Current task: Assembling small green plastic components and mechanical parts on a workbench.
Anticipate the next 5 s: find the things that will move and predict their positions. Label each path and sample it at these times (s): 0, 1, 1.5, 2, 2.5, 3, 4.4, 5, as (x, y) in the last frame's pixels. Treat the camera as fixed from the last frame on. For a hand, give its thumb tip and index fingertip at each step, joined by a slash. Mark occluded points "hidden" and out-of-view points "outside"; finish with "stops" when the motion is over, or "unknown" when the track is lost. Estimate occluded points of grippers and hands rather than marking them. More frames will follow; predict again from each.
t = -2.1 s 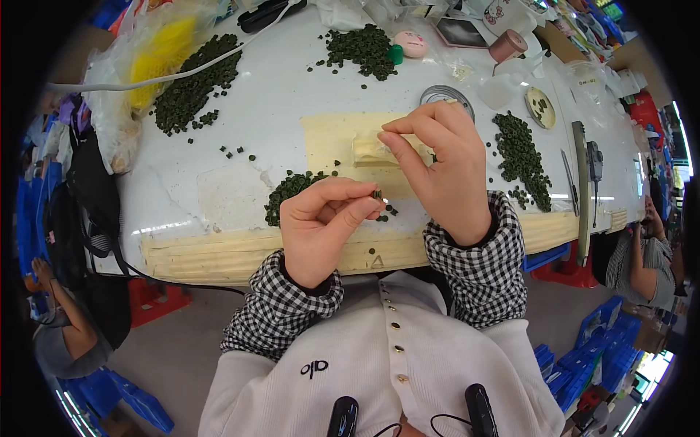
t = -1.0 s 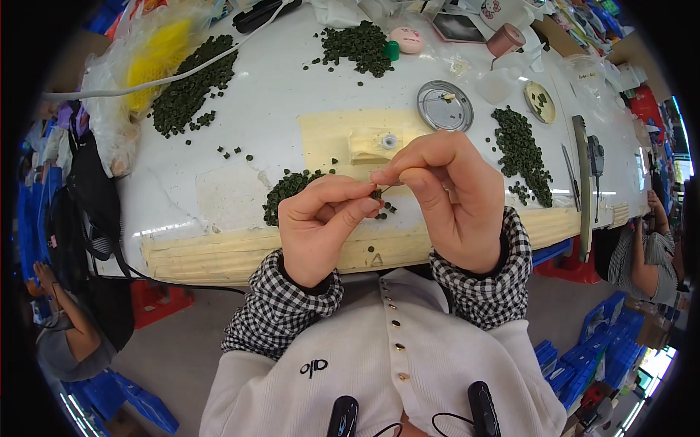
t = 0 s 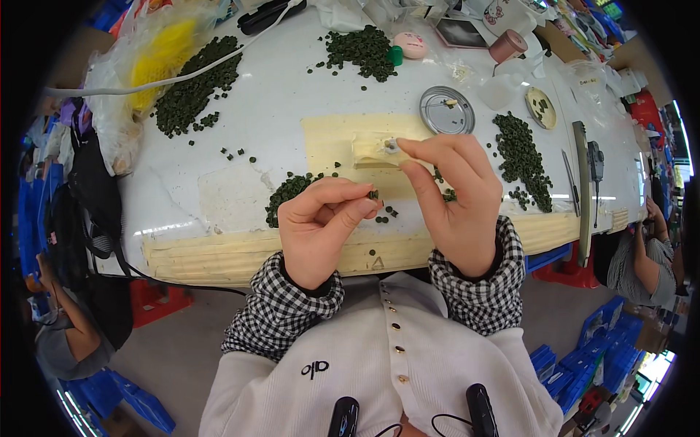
small green plastic component: (373, 196) (376, 199) (377, 199) (435, 205) hidden hidden hidden hidden
small green plastic component: (373, 252) (373, 252) (373, 252) (373, 252) (373, 252) hidden (385, 214) (382, 211)
left hand: (364, 207)/(367, 189) (367, 210)/(372, 194) (370, 211)/(372, 197) (384, 228)/(396, 220) (360, 256)/(364, 246) (363, 246)/(364, 238) (374, 222)/(380, 202) (373, 221)/(380, 203)
right hand: (410, 167)/(410, 145) (395, 227)/(383, 193) (396, 229)/(385, 195) (446, 208)/(451, 201) (433, 212)/(440, 207) (428, 212)/(438, 211) (410, 221)/(402, 209) (406, 217)/(406, 200)

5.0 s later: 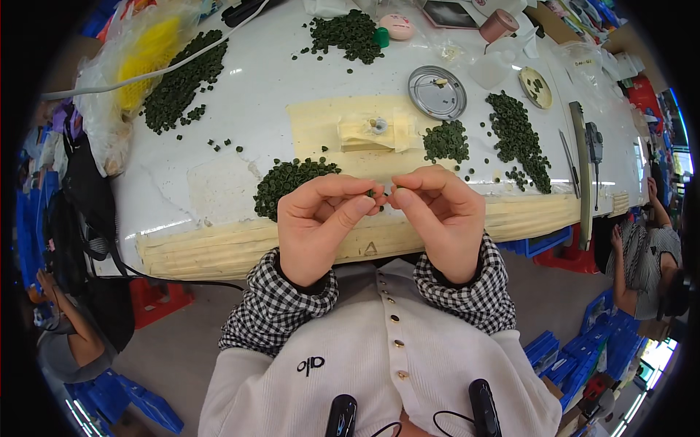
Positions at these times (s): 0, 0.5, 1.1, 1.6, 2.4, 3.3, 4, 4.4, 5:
small green plastic cap: (394, 190) (388, 182) (384, 190) (381, 190) (375, 192) (372, 189) (377, 194) (373, 187) (368, 186)
left hand: (361, 204)/(368, 185) (361, 203)/(366, 182) (363, 203)/(366, 183) (363, 205)/(365, 184) (363, 204)/(367, 188) (363, 202)/(363, 185) (365, 205)/(367, 191) (363, 202)/(361, 187) (359, 201)/(354, 185)

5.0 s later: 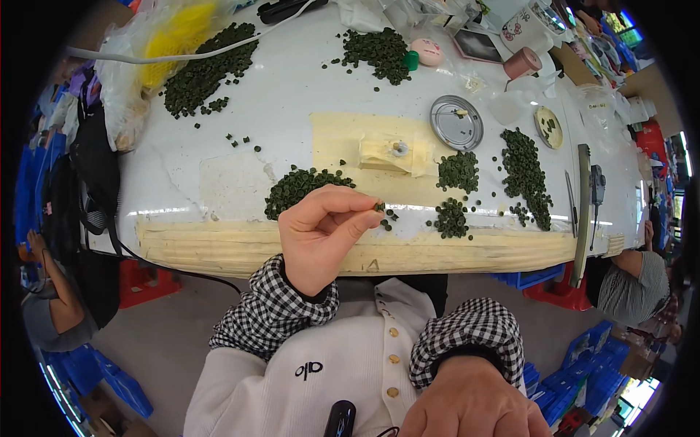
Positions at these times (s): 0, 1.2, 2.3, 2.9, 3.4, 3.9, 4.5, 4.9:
thin needle applicator: (399, 144) hidden (392, 170) (394, 146) (397, 147) stops
small green plastic component: (380, 206) (368, 176) (371, 185) (367, 181) (366, 179) (361, 176) (368, 183) (372, 186)
small green plastic cap: (382, 206) (371, 176) (374, 185) (369, 182) (368, 179) (363, 176) (370, 183) (374, 186)
left hand: (371, 219)/(368, 204) (360, 193)/(360, 171) (361, 196)/(363, 178) (360, 194)/(359, 176) (358, 191)/(355, 174) (355, 191)/(353, 170) (360, 197)/(360, 180) (363, 201)/(364, 185)
right hand: outside (399, 156)/(406, 141) (413, 154)/(411, 151) (400, 139)/(414, 137) (406, 143)/(416, 139) (397, 197)/(386, 166) (392, 214)/(377, 180) (393, 217)/(379, 184)

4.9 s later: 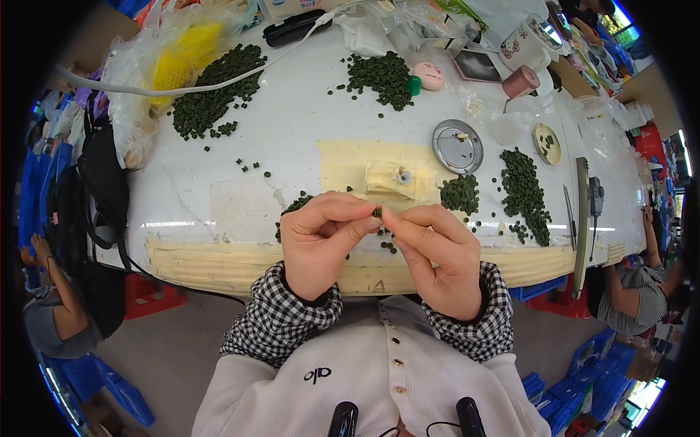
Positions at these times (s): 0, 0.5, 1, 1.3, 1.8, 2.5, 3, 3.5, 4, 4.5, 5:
left hand: (369, 226)/(370, 211) (372, 225)/(373, 211) (371, 253)/(372, 243) (349, 243)/(349, 233) (345, 256)/(344, 248) (365, 217)/(376, 200) (373, 224)/(381, 205) (375, 228)/(381, 210) (379, 229)/(384, 212) (378, 227)/(386, 208) (374, 225)/(378, 205)
right hand: (397, 241)/(384, 212) (403, 239)/(394, 209) (435, 251)/(438, 240) (434, 249)/(442, 244) (434, 253)/(442, 252) (407, 232)/(406, 218) (396, 226)/(398, 208) (398, 225)/(400, 212) (406, 226)/(404, 213) (410, 236)/(403, 213) (406, 237)/(397, 209)

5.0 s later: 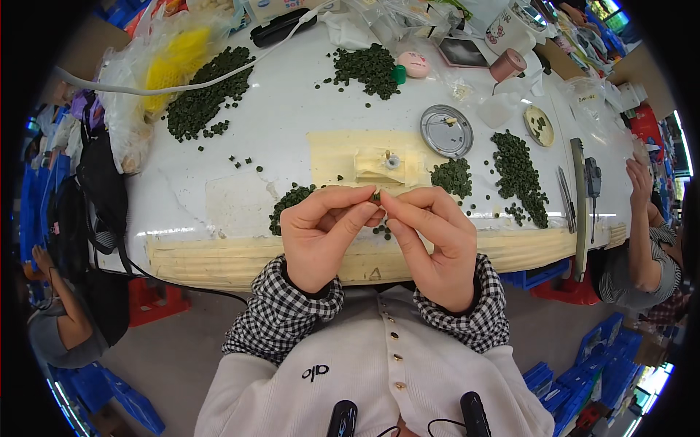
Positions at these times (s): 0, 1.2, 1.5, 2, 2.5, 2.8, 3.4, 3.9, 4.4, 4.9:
thin needle applicator: (389, 155) (389, 155) (387, 151) (393, 189) (386, 194) (396, 168) (389, 155) stops
right hand: (397, 221)/(385, 192) (414, 173)/(415, 146) (392, 158)/(398, 145) (402, 178)/(413, 169) (400, 180)/(401, 174) (405, 162)/(414, 158) (408, 188)/(402, 165) (394, 222)/(381, 194) (404, 220)/(396, 194) (433, 224)/(438, 217)

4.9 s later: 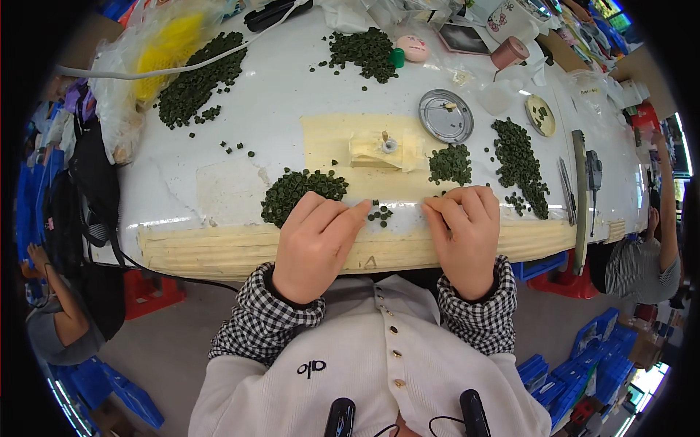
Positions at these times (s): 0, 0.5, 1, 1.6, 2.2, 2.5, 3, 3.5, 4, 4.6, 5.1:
left hand: (355, 222)/(360, 208) (329, 228)/(330, 219) (320, 226)/(321, 217) (305, 224)/(300, 219) (332, 246)/(344, 235) (355, 287)/(374, 279) (357, 264)/(364, 260) (361, 240)/(364, 237) (359, 236)/(364, 233) (361, 226)/(363, 205) (363, 225)/(370, 206)
right hand: (430, 211)/(437, 204) (431, 217)/(436, 210) (388, 242)/(389, 227) (349, 235)/(346, 219) (366, 246)/(365, 235) (372, 295)/(370, 287) (385, 272)/(374, 264) (432, 215)/(439, 210) (432, 215)/(438, 211) (412, 225)/(413, 211) (397, 219)/(389, 202)

